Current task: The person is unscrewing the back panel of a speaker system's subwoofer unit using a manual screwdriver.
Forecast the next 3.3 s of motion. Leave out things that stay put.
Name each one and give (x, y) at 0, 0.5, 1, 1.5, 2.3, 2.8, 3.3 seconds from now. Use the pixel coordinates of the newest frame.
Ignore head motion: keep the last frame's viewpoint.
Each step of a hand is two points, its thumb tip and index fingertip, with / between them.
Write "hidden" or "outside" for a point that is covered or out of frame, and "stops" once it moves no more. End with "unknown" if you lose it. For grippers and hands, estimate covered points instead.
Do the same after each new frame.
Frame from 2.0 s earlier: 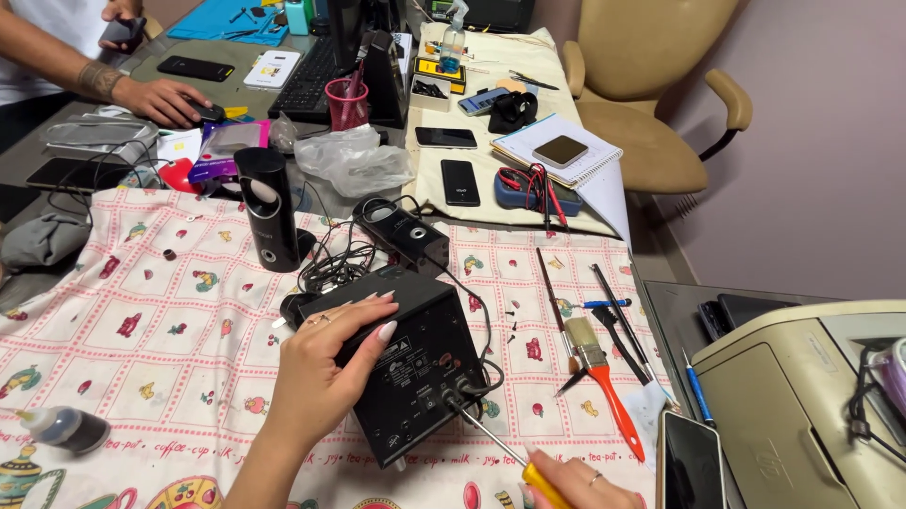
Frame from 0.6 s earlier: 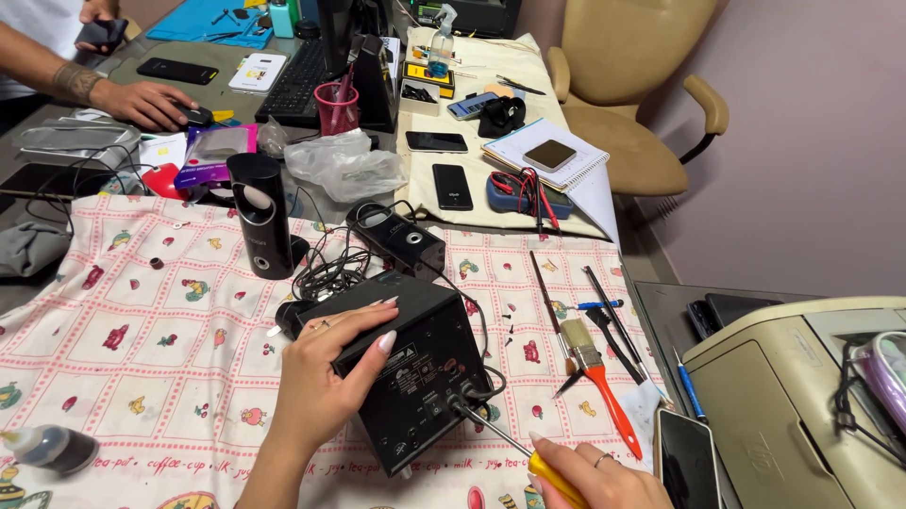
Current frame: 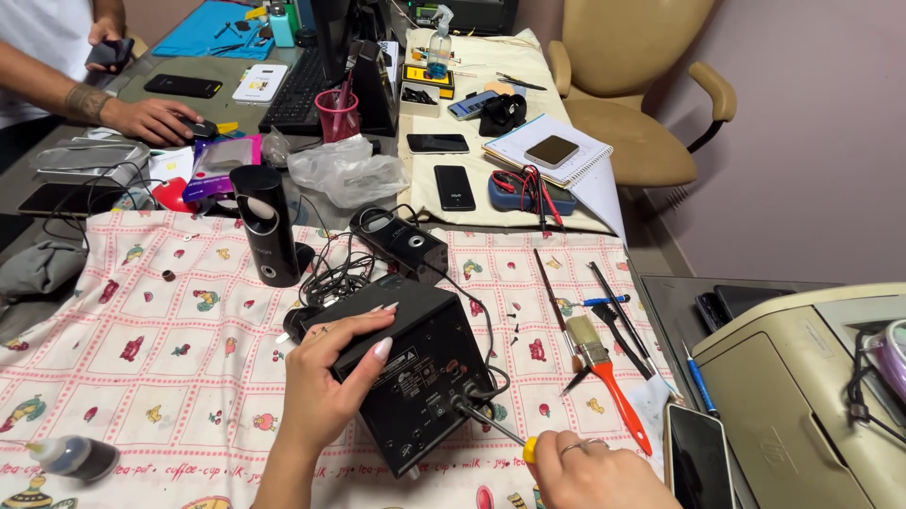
right hand: (550, 468)/(564, 446) (539, 490)/(536, 460) (526, 473)/(553, 467) (535, 493)/(539, 478) (545, 494)/(543, 468) (547, 491)/outside (567, 454)/(580, 421)

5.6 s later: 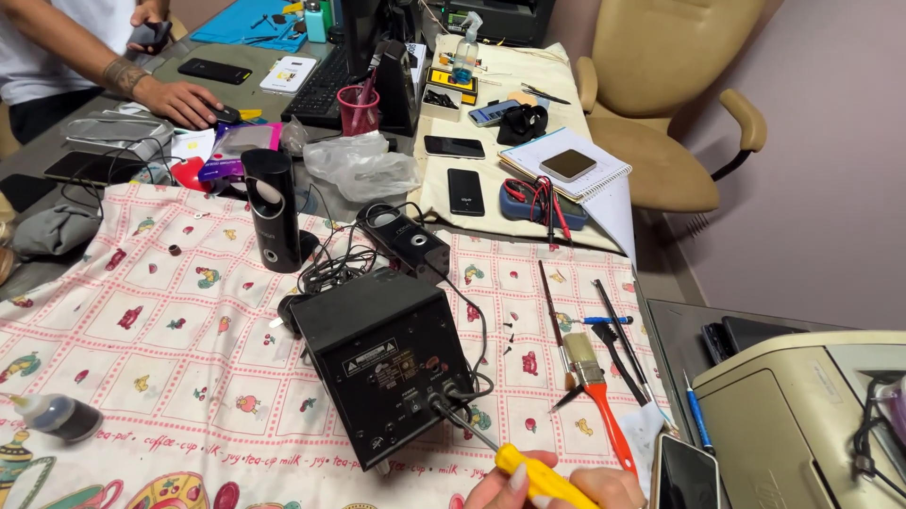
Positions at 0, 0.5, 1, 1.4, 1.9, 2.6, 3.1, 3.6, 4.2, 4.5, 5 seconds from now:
yellow-handled screwdriver: (510, 458) (512, 457) (520, 461) (523, 457) (538, 451) (539, 446) (492, 436) (476, 437) (566, 481) (563, 460) (554, 439)
left hand: (520, 470)/(550, 459) (524, 476)/(548, 455) (441, 439)/(457, 432) (451, 422)/(456, 413) (456, 425)/(458, 409) (457, 421)/(460, 410) (453, 425)/(457, 419) (427, 402)/(453, 436) (432, 405)/(457, 424) (433, 405)/(462, 420) (431, 399)/(450, 435)
right hand: (527, 494)/(560, 483) (523, 469)/(548, 458) (552, 501)/(569, 471) (582, 485)/(588, 454) (571, 491)/(584, 471) (520, 457)/(516, 427) (463, 422)/(457, 405) (452, 421)/(464, 412) (465, 430)/(461, 433) (462, 428)/(458, 433) (461, 427)/(451, 409)

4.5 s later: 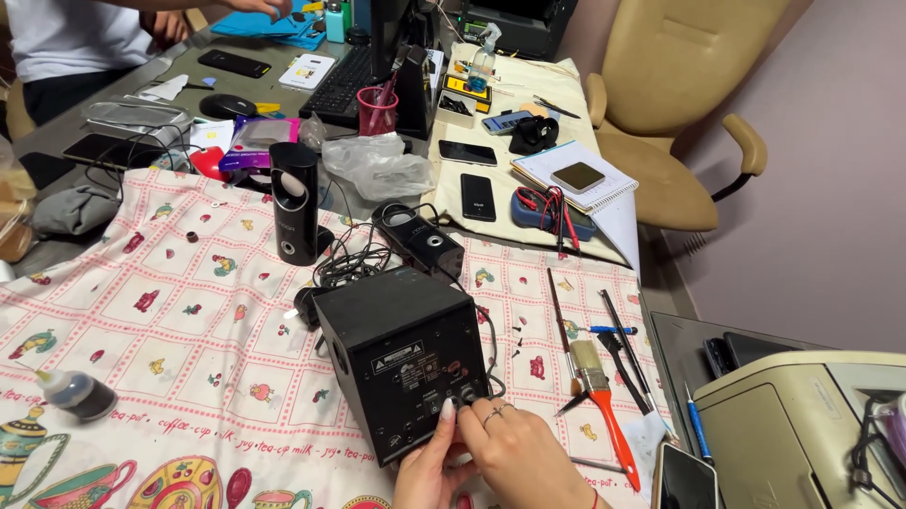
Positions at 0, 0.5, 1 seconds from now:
yellow-handled screwdriver: (578, 461) (567, 441) (558, 424)
right hand: (479, 427)/(474, 431) (477, 425)/(469, 407) (542, 412)/(537, 404)

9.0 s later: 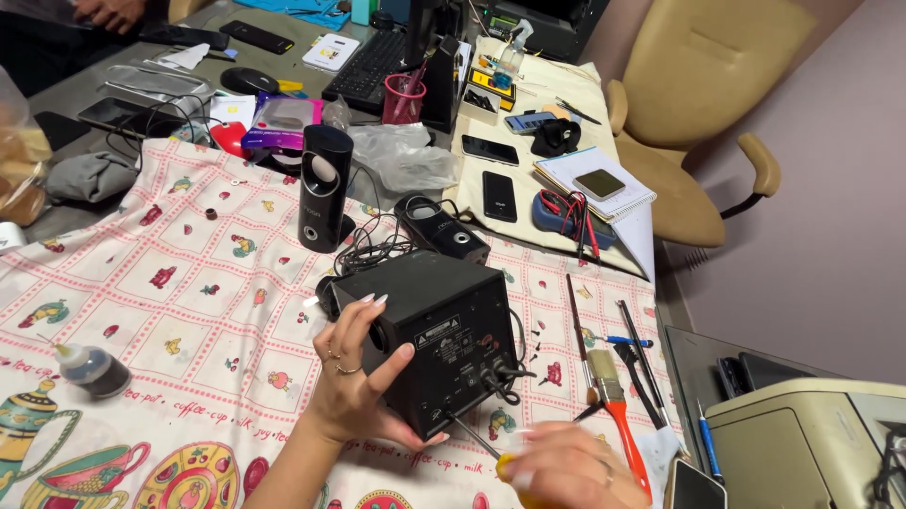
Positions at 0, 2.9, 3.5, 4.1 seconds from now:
yellow-handled screwdriver: (508, 467) hidden (594, 504) (469, 450)

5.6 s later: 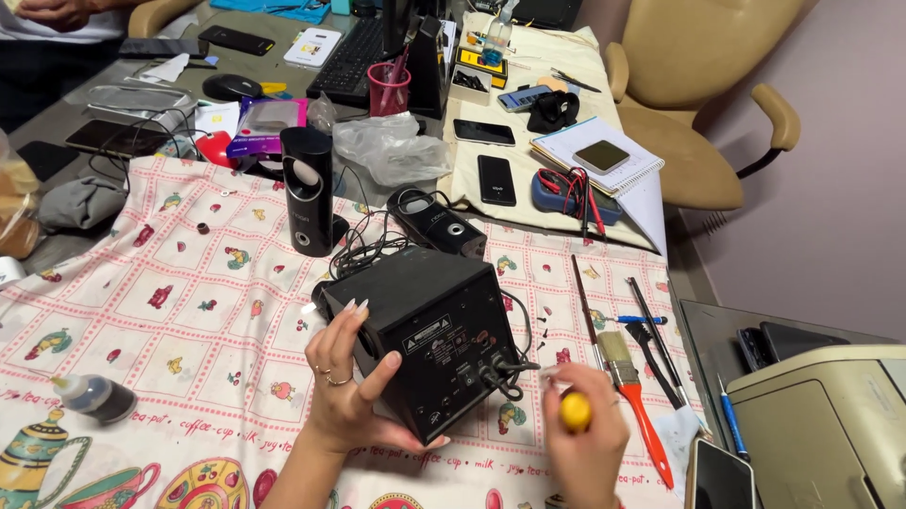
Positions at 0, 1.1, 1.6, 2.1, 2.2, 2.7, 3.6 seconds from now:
yellow-handled screwdriver: (575, 413) (520, 456) (507, 463) (492, 467) (489, 471) (487, 468) (478, 476)
right hand: (545, 388)/(549, 375) (553, 466)/(545, 445) (529, 481)/(530, 454) (536, 480)/(560, 502) (531, 480)/(558, 498) (496, 497)/outside outside

